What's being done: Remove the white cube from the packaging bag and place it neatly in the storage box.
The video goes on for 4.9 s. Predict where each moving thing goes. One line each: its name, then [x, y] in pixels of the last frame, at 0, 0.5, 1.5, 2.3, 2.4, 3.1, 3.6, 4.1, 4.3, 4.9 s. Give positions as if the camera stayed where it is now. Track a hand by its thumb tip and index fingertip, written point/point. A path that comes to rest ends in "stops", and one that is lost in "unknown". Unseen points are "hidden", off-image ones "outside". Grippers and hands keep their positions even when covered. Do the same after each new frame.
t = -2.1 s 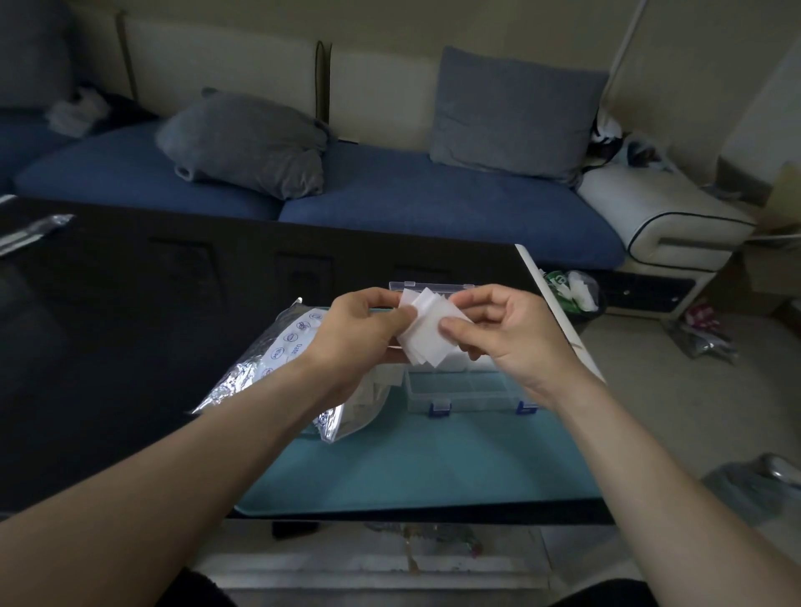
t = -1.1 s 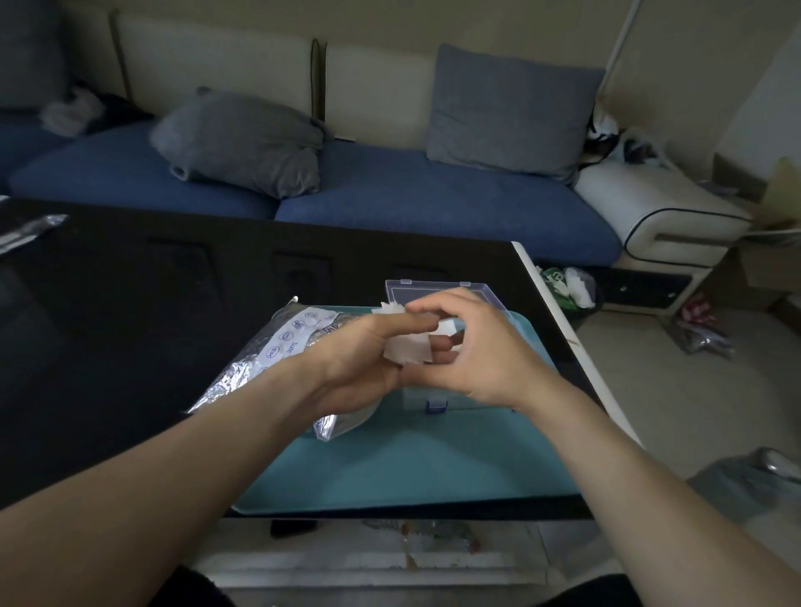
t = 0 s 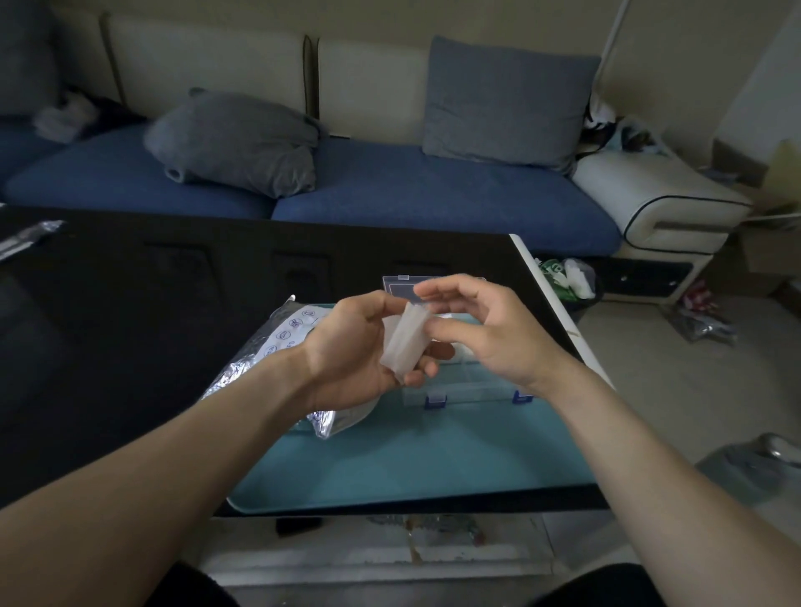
stack of white square pads: [405, 339] [403, 336] [404, 334] [414, 360] [409, 360] [402, 374] [420, 375] [483, 316] [470, 330] [467, 340]
left hand: [415, 311]/[454, 327] [416, 308]/[459, 321] [411, 304]/[450, 322] [445, 336]/[456, 317] [440, 330]/[445, 310] [433, 363]/[413, 321] [451, 414]/[452, 357] [447, 380]/[440, 341] [453, 390]/[450, 347] [452, 367]/[451, 331]
right hand: [422, 327]/[416, 299] [419, 318]/[420, 302] [411, 336]/[423, 327] [398, 394]/[387, 323] [396, 392]/[386, 319] [389, 421]/[383, 341] [428, 384]/[421, 375] [499, 302]/[485, 293] [481, 322]/[472, 308] [479, 329]/[479, 327]

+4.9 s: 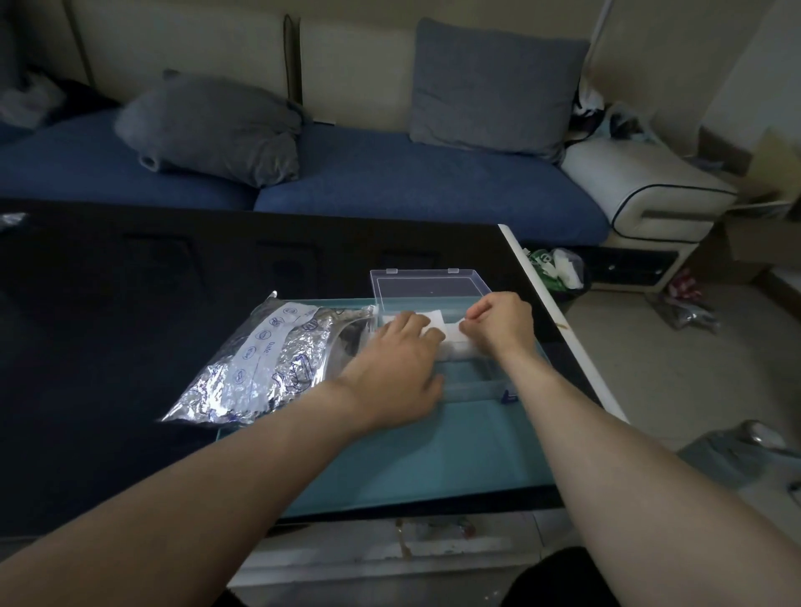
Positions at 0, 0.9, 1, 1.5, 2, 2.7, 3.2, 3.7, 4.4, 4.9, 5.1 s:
silver foil packaging bag: [280, 363] [272, 386] [273, 387] [263, 386] [255, 384] [265, 383] [269, 382] [275, 387] [271, 354] stops
stack of white square pads: hidden hidden hidden [330, 348] [322, 355] [318, 367] [350, 324] [391, 301] [400, 306] [404, 306] [413, 321]
left hand: [441, 365]/[439, 328] [296, 316]/[292, 315] [297, 316]/[295, 318] [293, 318]/[304, 324] [298, 323]/[312, 329] [303, 321]/[312, 325] [287, 300]/[297, 304] [335, 314]/[338, 280] [392, 313]/[390, 291] [392, 315]/[399, 304] [396, 328]/[410, 326]
right hand: [468, 323]/[468, 322] [363, 369]/[364, 334] [368, 373]/[361, 339] [327, 355]/[347, 341] [294, 376]/[304, 326] [317, 377]/[301, 336] [323, 332]/[349, 347] [396, 303]/[388, 308] [416, 310]/[411, 312] [422, 345]/[427, 335] [422, 364]/[436, 359]

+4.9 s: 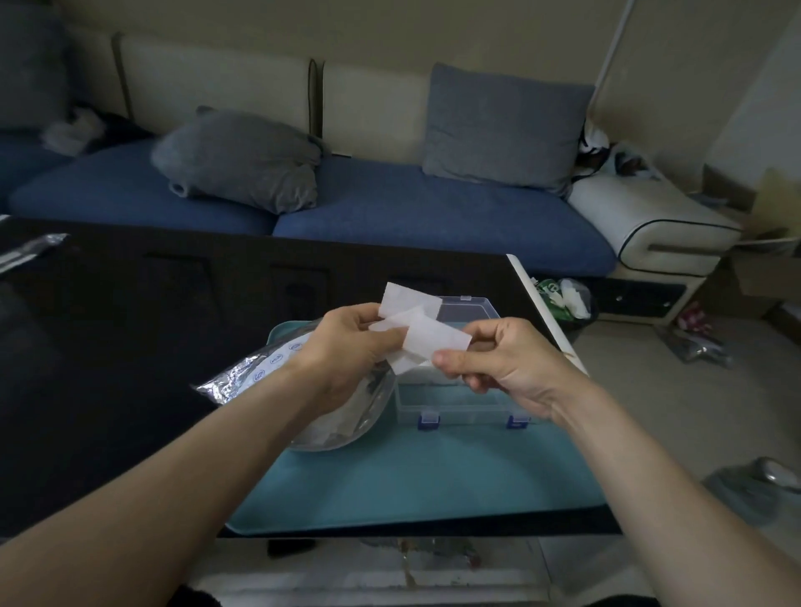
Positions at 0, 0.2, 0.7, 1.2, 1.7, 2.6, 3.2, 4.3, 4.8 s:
stack of white square pads: [417, 329] [425, 343] [428, 345] [430, 365] [429, 355] [442, 363] [440, 357] [445, 362] [428, 350]
left hand: [406, 338]/[413, 327] [409, 350]/[422, 349] [436, 358]/[443, 356] [435, 368]/[448, 365] [436, 371]/[452, 357] [420, 366]/[440, 352] [425, 350]/[442, 348] [423, 362]/[445, 349] [419, 352]/[435, 329]
right hand: [434, 366]/[438, 357] [433, 384]/[446, 379] [430, 372]/[445, 336] [468, 308]/[466, 326] [448, 364]/[451, 349] [460, 365]/[463, 355] [456, 352]/[463, 346] [462, 349]/[470, 342] [455, 364]/[452, 341]

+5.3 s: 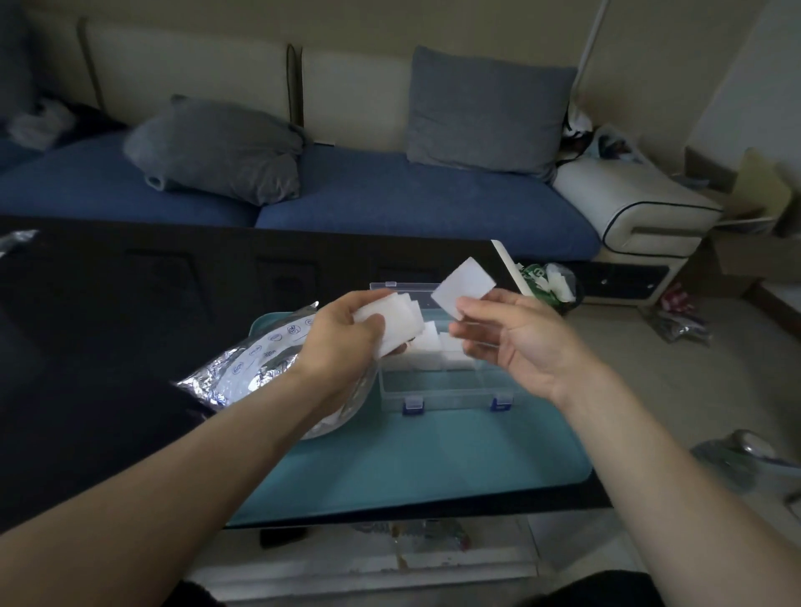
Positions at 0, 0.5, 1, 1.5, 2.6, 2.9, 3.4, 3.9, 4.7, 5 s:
stack of white square pads: [392, 320] [405, 311] [406, 361] [411, 364] [396, 365] [398, 359] [392, 371] [412, 364] [465, 324] [451, 339]
left hand: [376, 324]/[394, 295] [398, 319]/[397, 288] [442, 373]/[446, 370] [449, 354]/[455, 353] [438, 355]/[439, 340] [442, 356]/[440, 340] [424, 349]/[439, 345] [419, 412]/[438, 390] [430, 390]/[432, 350] [428, 403]/[434, 362]
right hand: [451, 308]/[457, 304] [398, 334]/[427, 333] [426, 357]/[422, 341] [398, 409]/[388, 323] [380, 407]/[383, 337] [377, 399]/[376, 328] [382, 400]/[375, 330] [408, 370]/[394, 353] [484, 316]/[468, 302] [465, 330]/[468, 305]

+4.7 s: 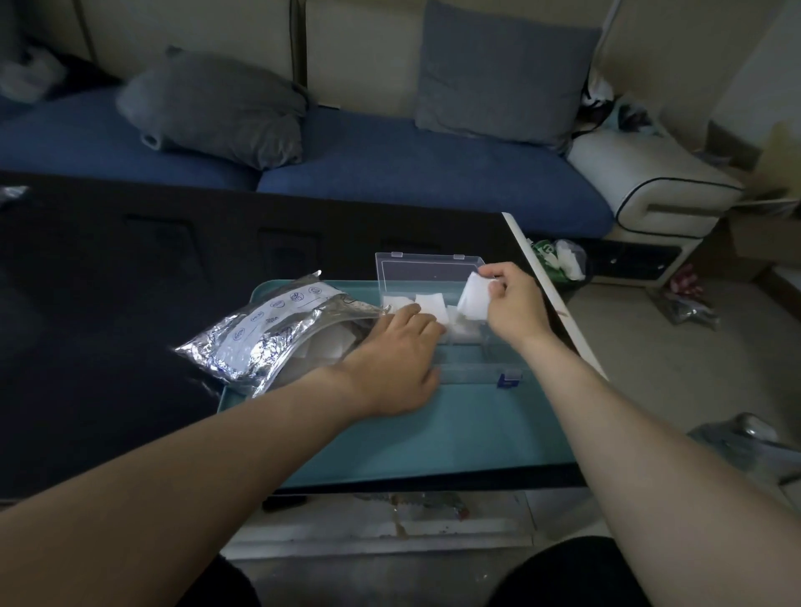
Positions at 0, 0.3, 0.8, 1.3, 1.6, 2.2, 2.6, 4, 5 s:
silver foil packaging bag: [280, 335] [280, 335] [280, 335] [284, 346] [293, 352] [281, 360] [278, 362] [274, 339] [274, 339]
stack of white square pads: [477, 297] [461, 312] [460, 315] [457, 323] [453, 325] [453, 325] [453, 325] [453, 325] hidden
stack of white square pads: hidden hidden hidden hidden hidden [339, 346] [339, 355] [409, 272] [412, 281]
left hand: [437, 364]/[440, 323] [434, 377]/[441, 335] [435, 351]/[439, 336] [365, 308]/[352, 277] [344, 331]/[326, 310] [312, 303]/[308, 321] [314, 303]/[313, 321] [403, 257]/[381, 232] [392, 277]/[398, 261]
right hand: [495, 290]/[478, 274] [474, 304]/[478, 278] [479, 303]/[475, 314] [473, 322]/[464, 337] [436, 293]/[416, 284] [312, 361]/[337, 325] [314, 362]/[323, 349] [420, 272]/[415, 267] [427, 281]/[437, 276]

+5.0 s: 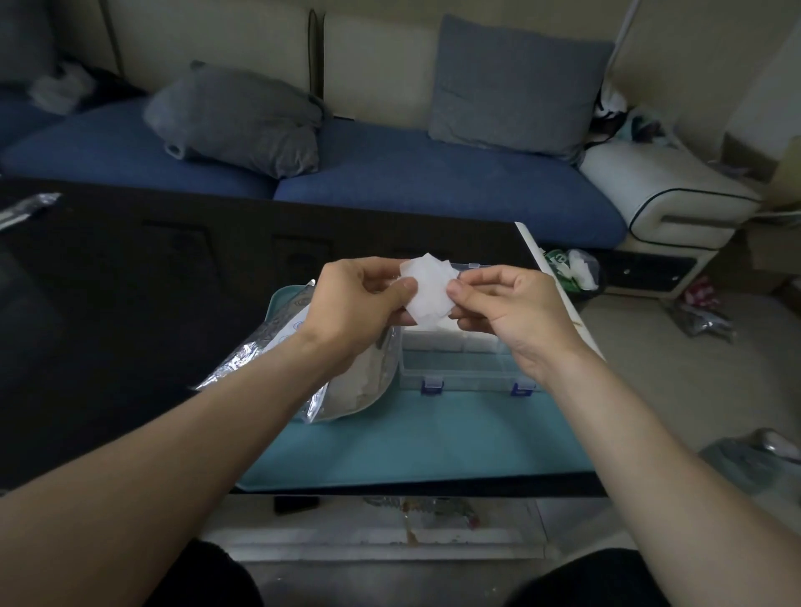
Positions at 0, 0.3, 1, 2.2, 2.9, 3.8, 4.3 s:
stack of white square pads: [429, 288] [417, 280] [425, 271] [421, 276] [408, 267] [423, 322] [439, 340]
left hand: [411, 284]/[416, 269] [403, 274]/[402, 262] [422, 263]/[417, 276] [415, 275]/[416, 280] [390, 265]/[412, 278] [450, 326]/[471, 330] [463, 342]/[487, 335]
right hand: [444, 288]/[454, 284] [438, 292]/[450, 283] [427, 284]/[439, 285] [444, 284]/[447, 282] [421, 289]/[413, 290] [439, 292]/[421, 301] [407, 375]/[397, 297]

